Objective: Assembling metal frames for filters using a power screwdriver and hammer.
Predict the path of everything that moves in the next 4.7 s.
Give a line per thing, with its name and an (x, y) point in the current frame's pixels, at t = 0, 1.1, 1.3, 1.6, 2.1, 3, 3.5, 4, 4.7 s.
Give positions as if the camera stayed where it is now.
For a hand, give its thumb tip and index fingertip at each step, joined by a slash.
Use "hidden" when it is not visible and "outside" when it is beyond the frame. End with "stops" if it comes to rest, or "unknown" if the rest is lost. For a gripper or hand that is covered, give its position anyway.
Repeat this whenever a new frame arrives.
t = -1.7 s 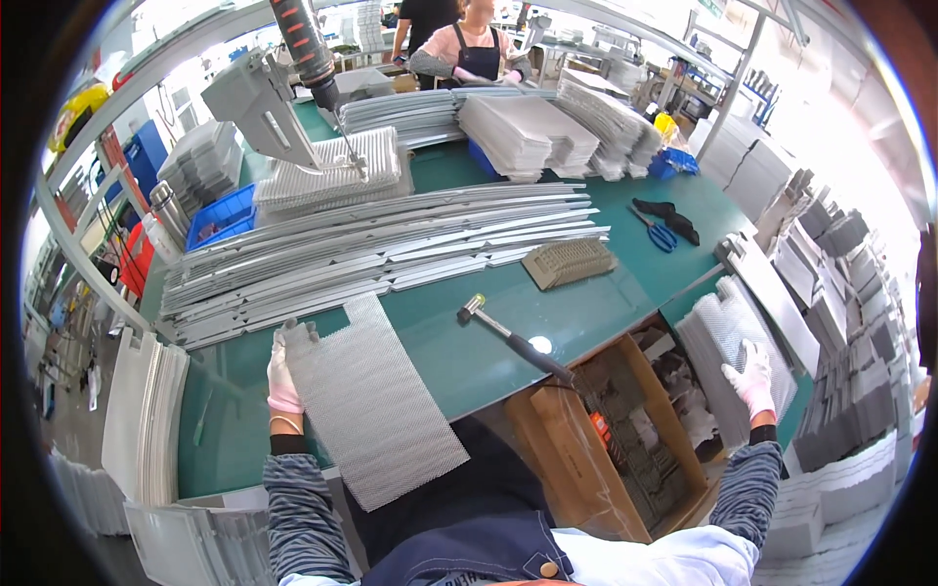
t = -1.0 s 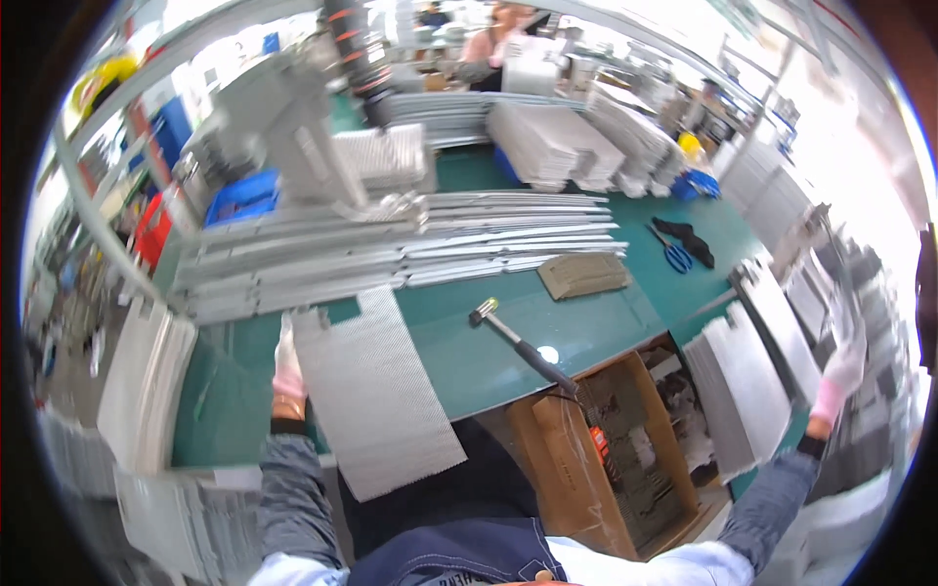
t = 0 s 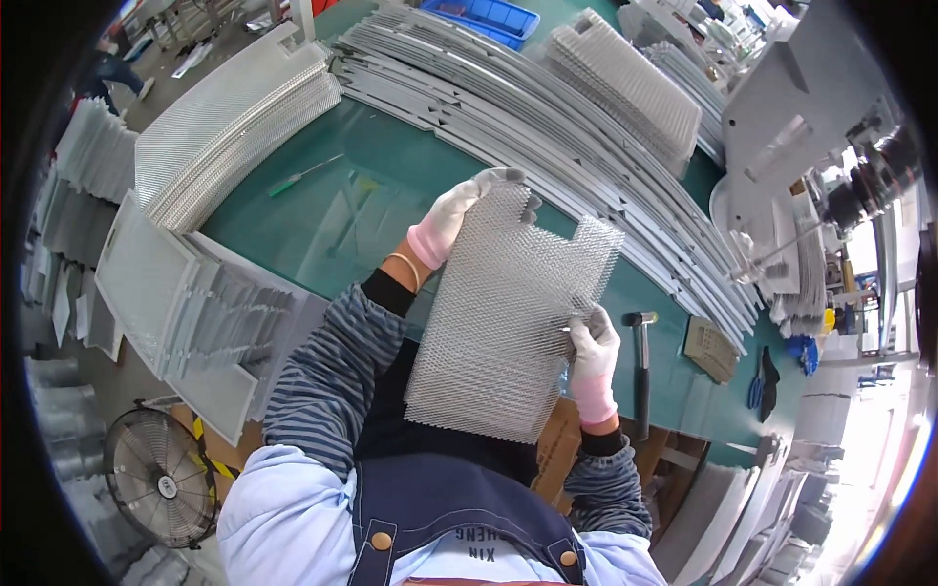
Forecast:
notched metal mesh sheet: (501, 322) (492, 417) (486, 414) (511, 413) (491, 392) (472, 393) (492, 390) (488, 388) (483, 394)
olive latch plate: hidden hidden hidden hidden (714, 349) (542, 275) (538, 298) (534, 290) (541, 313)
left hand: (487, 175)/(521, 178) (497, 304)/(542, 296) (422, 261)/(456, 223) (527, 339)/(532, 326) (524, 333)/(515, 319) (518, 333)/(555, 317) (512, 290)/(510, 270) (496, 297)/(495, 284) (522, 302)/(529, 289)
right hand: (575, 319)/(574, 304) (565, 425)/(559, 403) (576, 374)/(577, 352) (592, 367)/(595, 343) (688, 352)/(693, 347) (554, 280)/(550, 259) (549, 306)/(538, 283) (551, 300)/(538, 278) (536, 342)/(529, 314)

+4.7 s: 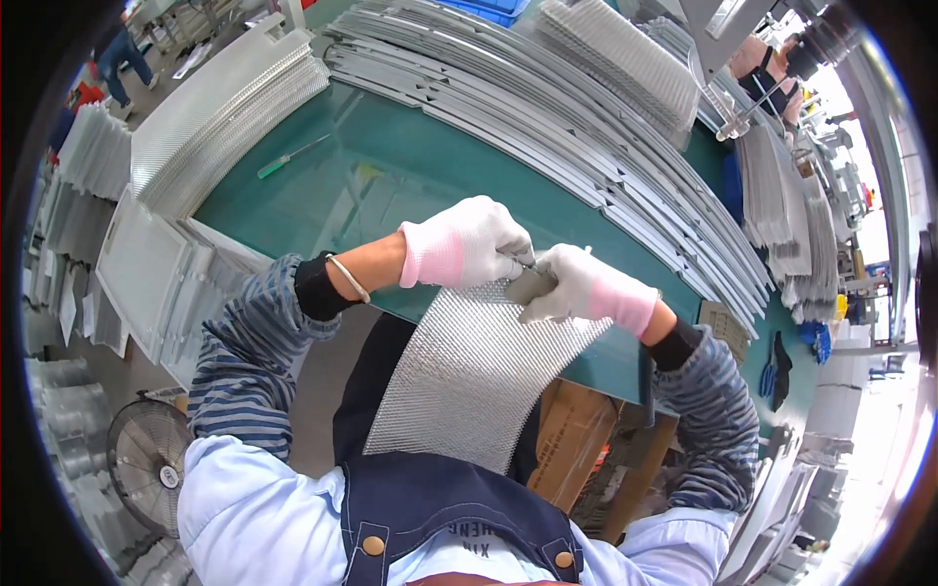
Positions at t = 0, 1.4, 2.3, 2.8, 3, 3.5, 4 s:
notched metal mesh sheet: (469, 374) (467, 363) (494, 395) (501, 415) (485, 410) (480, 431) (480, 453)
olive latch plate: (531, 286) (541, 291) (569, 326) (574, 339) (564, 342) (574, 378) (541, 394)
aluminium frame strip: hidden (634, 184) (652, 187) (537, 280) (530, 283) (533, 321) (540, 349)
left hand: (508, 273)/(517, 260) (475, 259)/(484, 228) (492, 303)/(515, 248) (488, 315)/(516, 270) (468, 310)/(494, 274) (491, 336)/(513, 282) (432, 327)/(460, 275)
right hand: (526, 317)/(520, 289) (661, 222)/(670, 209) (762, 346)/(752, 336) (613, 325)/(593, 298) (612, 342)/(593, 314) (618, 385)/(601, 351) (642, 428)/(616, 368)

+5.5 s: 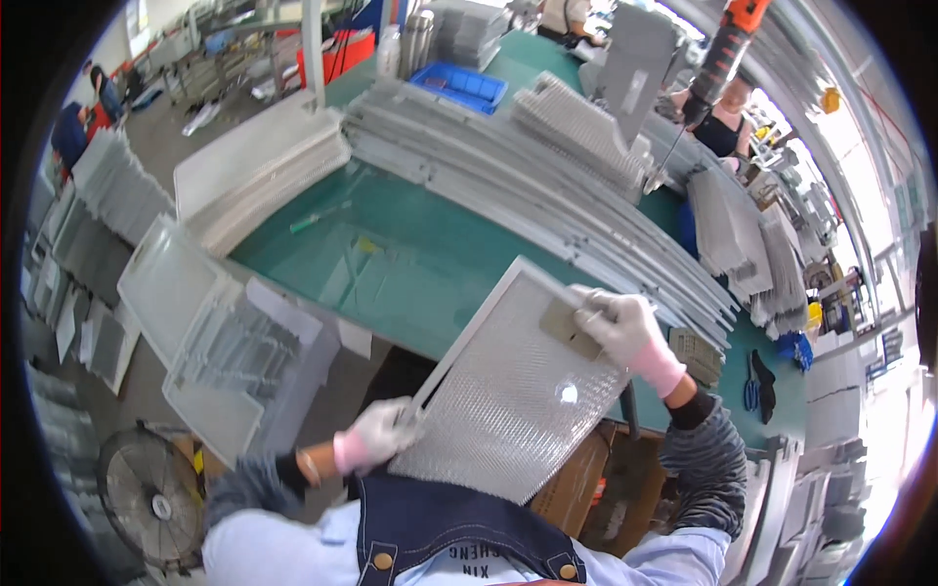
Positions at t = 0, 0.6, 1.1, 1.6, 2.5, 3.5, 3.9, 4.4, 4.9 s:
notched metal mesh sheet: (506, 396) (489, 388) (496, 385) (491, 379) (481, 360) (476, 434) (475, 441) (469, 440) (485, 332)
olive latch plate: (570, 328) (542, 312) (543, 318) (538, 304) (371, 320) (369, 394) (369, 391) (368, 394) (416, 254)
aluminium frame strip: (554, 283) (542, 287) (548, 295) (544, 283) (357, 297) (518, 382) (526, 404) (532, 401) (402, 233)
left hand: (429, 429)/(421, 425) (450, 341)/(456, 348) (458, 343)/(464, 347) (455, 327)/(462, 332) (421, 426)/(423, 414) (490, 390)/(474, 370) (512, 408)/(490, 399) (505, 432)/(476, 387) (417, 373)/(415, 376)
right hand: (578, 318)/(570, 293) (605, 336)/(599, 337) (598, 346)/(592, 347) (590, 335)/(583, 330) (589, 360)/(575, 351) (556, 409)/(544, 397) (559, 429)/(539, 408) (571, 431)/(564, 413) (618, 386)/(610, 376)

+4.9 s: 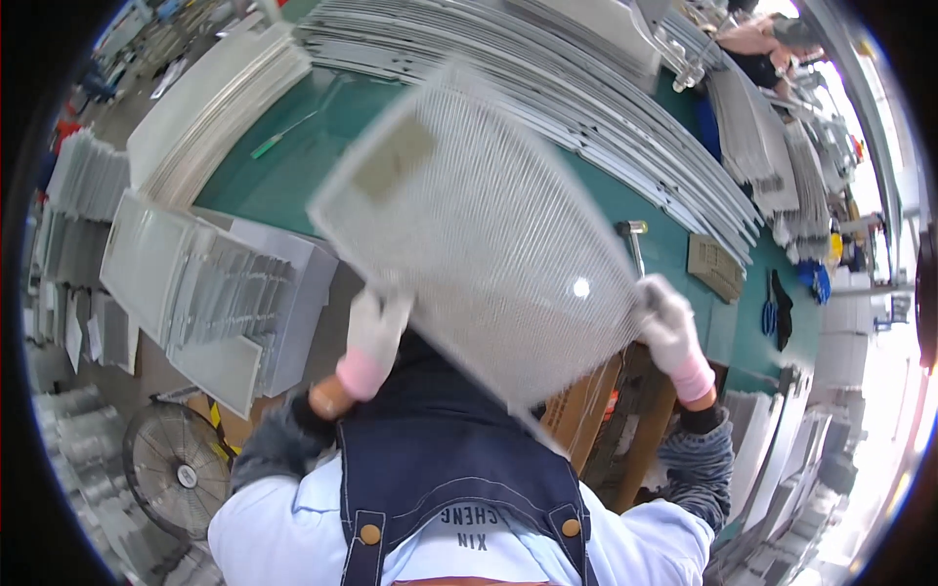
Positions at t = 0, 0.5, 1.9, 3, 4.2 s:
notched metal mesh sheet: (484, 242) (467, 339) (453, 368) (534, 152) (478, 318)
olive latch plate: (393, 158) (599, 323) hidden hidden (434, 416)
aluminium frame strip: (374, 136) (567, 250) (431, 289) (298, 10) (577, 221)
left hand: (407, 295)/(407, 297) (504, 284)/(476, 277) (377, 336)/(412, 286) (388, 66)/(409, 63) (492, 247)/(584, 205)
right hand: (640, 307)/(632, 294) (543, 407)/(540, 368) (431, 314)/(430, 300) (610, 254)/(608, 226) (577, 249)/(578, 244)

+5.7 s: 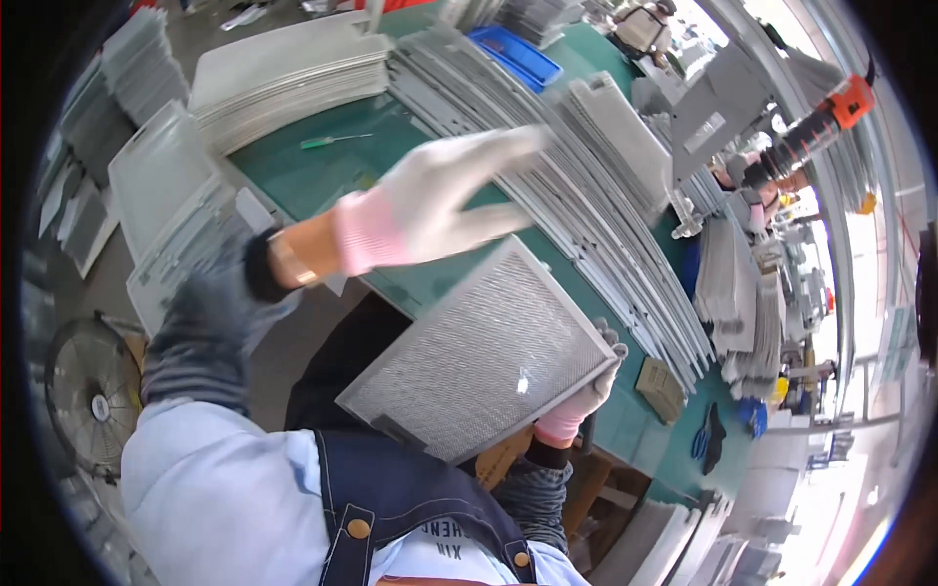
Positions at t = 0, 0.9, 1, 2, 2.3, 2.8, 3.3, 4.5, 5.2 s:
notched metal mesh sheet: (481, 356) (494, 198) (486, 192) (497, 184) (489, 179) (485, 180) (488, 178) (491, 180) (503, 191)
olive latch plate: (399, 432) (456, 139) (447, 141) (474, 125) (467, 123) (460, 121) (464, 120) (457, 126) (470, 125)
aluminium frame strip: (564, 297) (512, 157) (502, 157) (494, 144) (488, 139) (491, 143) (499, 140) (521, 151) (538, 156)
hammer with black handle: hidden hidden hidden (692, 270) (705, 261) (603, 380) stops
orange power screwdriver with feeder: (803, 139) (803, 139) (803, 139) (803, 139) (803, 139) (803, 139) (835, 172) (730, 196) (735, 189)
left hand: (521, 302)/(556, 213) (567, 330)/(586, 283) (564, 338)/(583, 287) (579, 293)/(576, 269) (578, 294)/(576, 268) (574, 300)/(575, 276) (583, 295)/(591, 270) (576, 305)/(583, 282) (570, 317)/(567, 291)
right hand: (620, 358)/(614, 351) (597, 326)/(589, 338) (586, 332)/(585, 330) (667, 287)/(660, 266) (668, 275)/(663, 257) (623, 341)/(626, 340) (873, 97)/(854, 94) (771, 190)/(741, 154) (792, 188)/(765, 151)

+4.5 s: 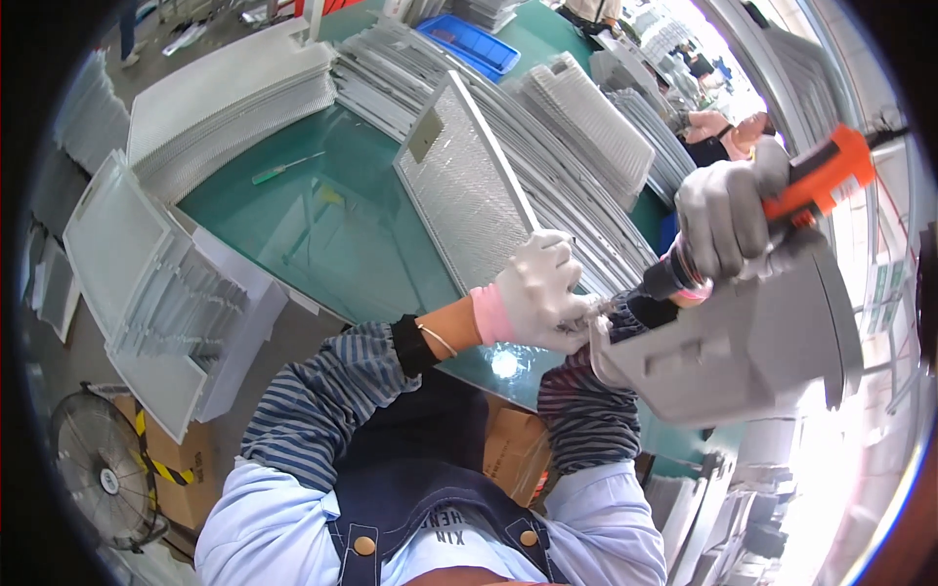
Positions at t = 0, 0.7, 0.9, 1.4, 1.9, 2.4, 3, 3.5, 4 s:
notched metal mesh sheet: (466, 190) (480, 200) (441, 199) (409, 301) (410, 339) (518, 388) (490, 379) stops
olive latch plate: (425, 136) (438, 133) (406, 148) (408, 205) (462, 274) (542, 377) (527, 358) (526, 355) (518, 364)
aluminium frame strip: (495, 154) (514, 159) (448, 168) (472, 287) (486, 327) (592, 388) (558, 356) (553, 352) (546, 365)
orange power screwdriver with feeder: (740, 220) (750, 216) (785, 222) (798, 180) (803, 152) (792, 190) (710, 205) (687, 196) (687, 199)
left hand: (572, 322)/(578, 298) (568, 336)/(563, 312) (532, 369)/(537, 337) (347, 272)/(355, 228) (415, 244)/(405, 214) (498, 352)/(518, 336) (503, 344)/(512, 320) (501, 345)/(514, 328) (499, 355)/(515, 324)
right hand: (790, 229)/(761, 188) (812, 229)/(790, 190) (841, 188)/(847, 159) unknown

